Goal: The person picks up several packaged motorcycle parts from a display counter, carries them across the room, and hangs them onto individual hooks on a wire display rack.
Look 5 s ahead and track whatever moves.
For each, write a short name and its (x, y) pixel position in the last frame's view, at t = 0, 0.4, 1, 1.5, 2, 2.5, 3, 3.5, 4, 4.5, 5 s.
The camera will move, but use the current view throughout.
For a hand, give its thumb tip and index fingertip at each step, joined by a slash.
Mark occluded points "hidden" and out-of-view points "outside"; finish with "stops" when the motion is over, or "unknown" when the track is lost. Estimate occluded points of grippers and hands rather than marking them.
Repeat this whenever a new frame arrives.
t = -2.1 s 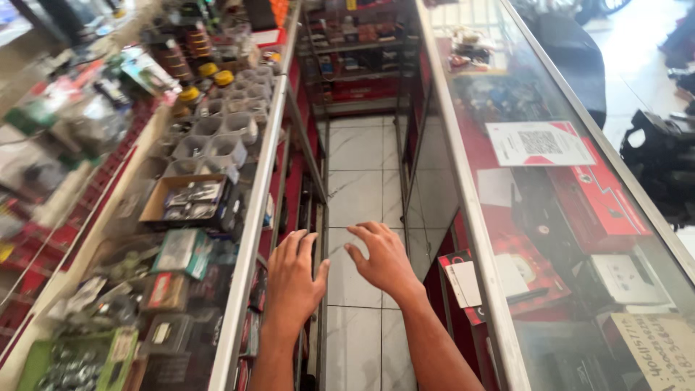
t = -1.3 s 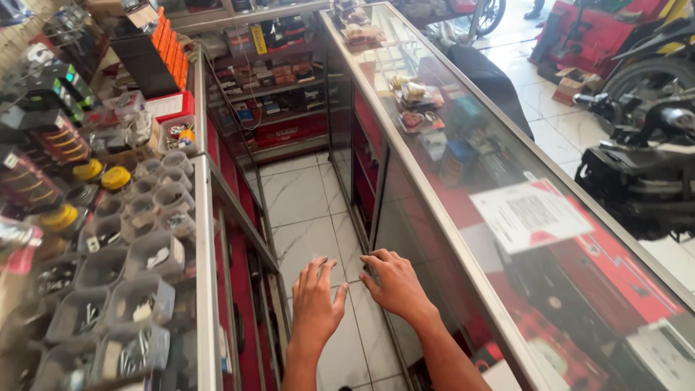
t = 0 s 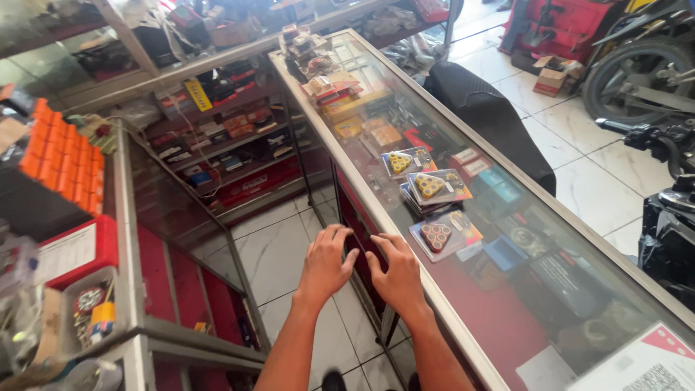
blister pack of yellow roller weights: (408, 162) (408, 162) (408, 162) (408, 161) (419, 169) (407, 172) (398, 179) (402, 175) (403, 170) (409, 171) (403, 167)
left hand: (356, 252)/(349, 232) (347, 206)/(343, 189) (311, 179)/(311, 166) (368, 146)/(372, 137) (398, 155)/(398, 135) (383, 161)/(390, 154) (376, 158)/(384, 146) (382, 157)/(389, 145) (386, 152)/(392, 140) (389, 140)/(400, 131) (399, 132)/(400, 131)
right hand: (370, 252)/(375, 235) (354, 206)/(360, 192) (339, 170)/(347, 160) (370, 158)/(383, 141) (373, 166)/(395, 139) (359, 161)/(373, 138) (356, 215)/(361, 205) (371, 213)/(375, 210) (356, 179)/(363, 175) (391, 157)/(406, 158) (402, 142)/(406, 141)

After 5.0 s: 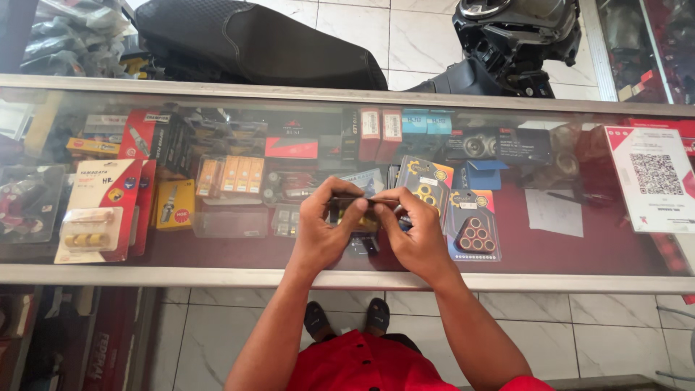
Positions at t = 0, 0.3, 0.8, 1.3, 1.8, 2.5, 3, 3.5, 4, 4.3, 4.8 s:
blister pack of yellow roller weights: (361, 211) (363, 210) (388, 243) (485, 326) outside outside outside outside outside outside outside
left hand: (365, 201)/(357, 197) (369, 203)/(360, 199) (380, 238)/(381, 225) (476, 342)/(476, 305) outside outside outside outside outside outside outside
right hand: (378, 207)/(376, 200) (377, 203)/(376, 197) (412, 229)/(409, 224) (517, 305)/(513, 301) outside outside outside outside outside outside outside

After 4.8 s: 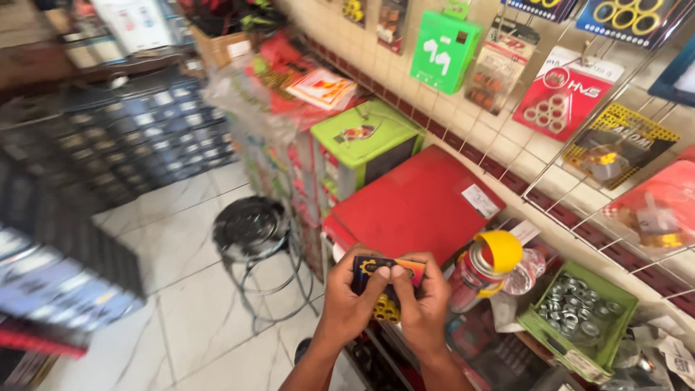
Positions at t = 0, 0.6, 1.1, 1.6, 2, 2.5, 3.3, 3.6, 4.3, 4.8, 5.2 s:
blister pack of yellow roller weights: (387, 287) (318, 165) (344, 105) (347, 19) outside outside outside outside outside outside outside
left hand: (386, 268)/(384, 266) (321, 146)/(324, 149) (350, 81)/(354, 83) outside outside outside outside outside outside outside outside
right hand: (398, 267)/(398, 265) (337, 159)/(341, 158) (363, 87)/(366, 86) outside outside outside outside outside outside outside outside

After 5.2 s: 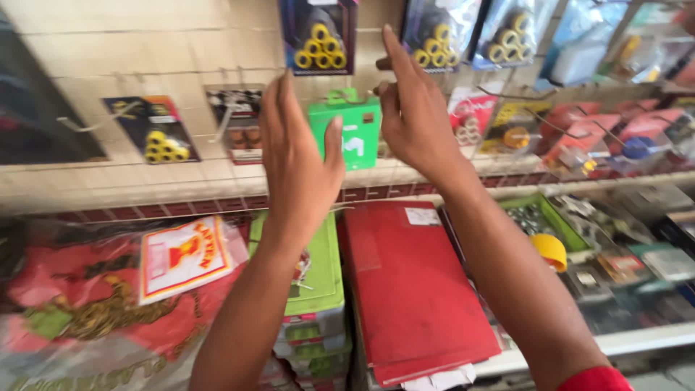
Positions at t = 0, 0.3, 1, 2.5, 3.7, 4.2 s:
left hand: (335, 120)/(289, 71) (406, 194)/(396, 152) outside outside outside outside
right hand: (387, 89)/(392, 32) (440, 183)/(431, 142) outside outside outside outside

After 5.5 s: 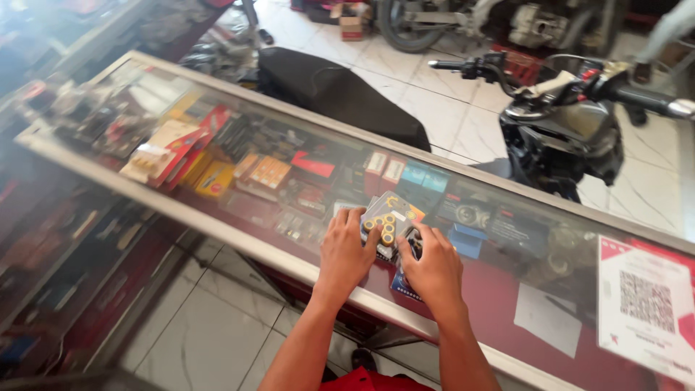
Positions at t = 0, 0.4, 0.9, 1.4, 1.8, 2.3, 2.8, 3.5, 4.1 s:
blister pack of yellow roller weights: (388, 220) (383, 220) (388, 222) (397, 239) (463, 275) outside outside outside outside
left hand: (380, 227)/(364, 209) (379, 232)/(360, 206) (366, 235)/(363, 220) (380, 241)/(381, 233) (454, 292)/(454, 268) outside outside outside outside
right hand: (399, 239)/(413, 224) (383, 231)/(402, 222) (373, 245)/(404, 226) (384, 266)/(418, 243) (453, 308)/(502, 291) outside outside outside outside

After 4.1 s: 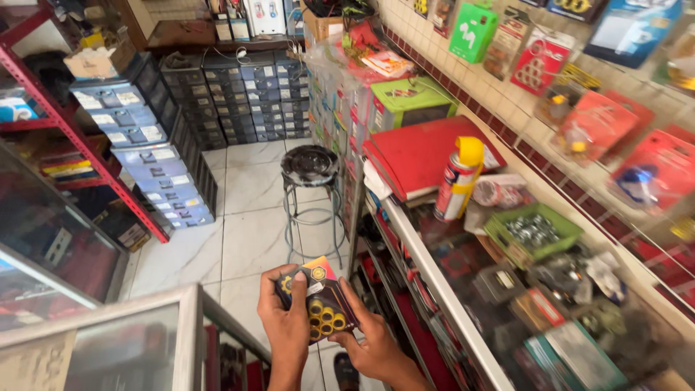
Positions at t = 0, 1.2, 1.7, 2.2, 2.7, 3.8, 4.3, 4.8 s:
blister pack of yellow roller weights: (317, 300) (353, 137) (337, 109) (348, 100) (376, 79) outside outside outside
left hand: (299, 276)/(295, 272) (351, 114)/(348, 111) (334, 85)/(335, 82) (351, 86)/(352, 83) (379, 66)/(380, 68) outside outside outside
right hand: (330, 336)/(342, 278) (352, 163)/(369, 142) (334, 133)/(351, 119) (364, 106)/(371, 98) (387, 77)/(388, 76) outside outside outside

